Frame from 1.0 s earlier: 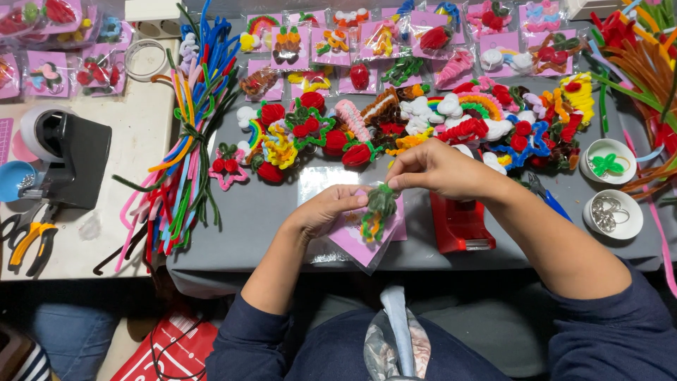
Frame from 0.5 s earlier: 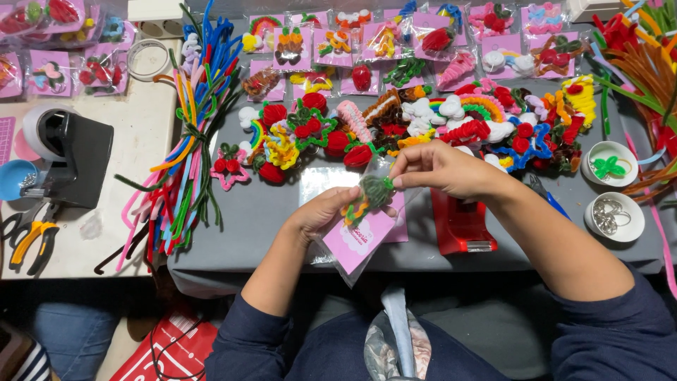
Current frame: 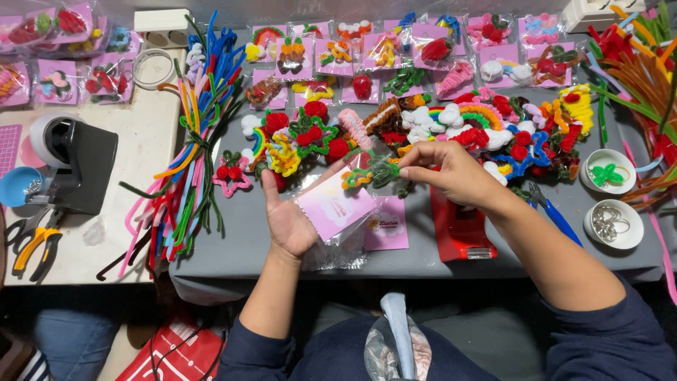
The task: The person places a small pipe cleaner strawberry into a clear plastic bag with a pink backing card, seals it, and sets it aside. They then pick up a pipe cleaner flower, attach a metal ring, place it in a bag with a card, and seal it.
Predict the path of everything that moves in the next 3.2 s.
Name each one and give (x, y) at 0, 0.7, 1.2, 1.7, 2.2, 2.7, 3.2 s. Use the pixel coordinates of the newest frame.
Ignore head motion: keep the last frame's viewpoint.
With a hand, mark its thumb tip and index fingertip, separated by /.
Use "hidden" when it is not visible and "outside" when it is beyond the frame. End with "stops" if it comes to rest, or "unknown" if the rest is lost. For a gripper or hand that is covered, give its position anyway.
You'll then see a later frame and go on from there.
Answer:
clear plastic bag with pink backing card: (337, 201) (350, 210) (346, 207) (347, 211) (353, 216) stops
green and orange pipe cleaner ornament: (372, 174) (369, 185) (363, 188) (357, 198) (362, 213) (360, 206) (357, 208)
left hand: (263, 170)/(340, 161) (329, 189)/(348, 168) (317, 181)/(347, 163) (317, 182)/(348, 165) (330, 190)/(365, 171) (324, 181)/(357, 168) (327, 181)/(364, 177)
right hand: (401, 175)/(395, 170) (396, 185)/(390, 183) (391, 192)/(381, 180) (391, 204)/(387, 205) (386, 215)/(365, 199) (389, 202)/(380, 198) (385, 206)/(375, 203)

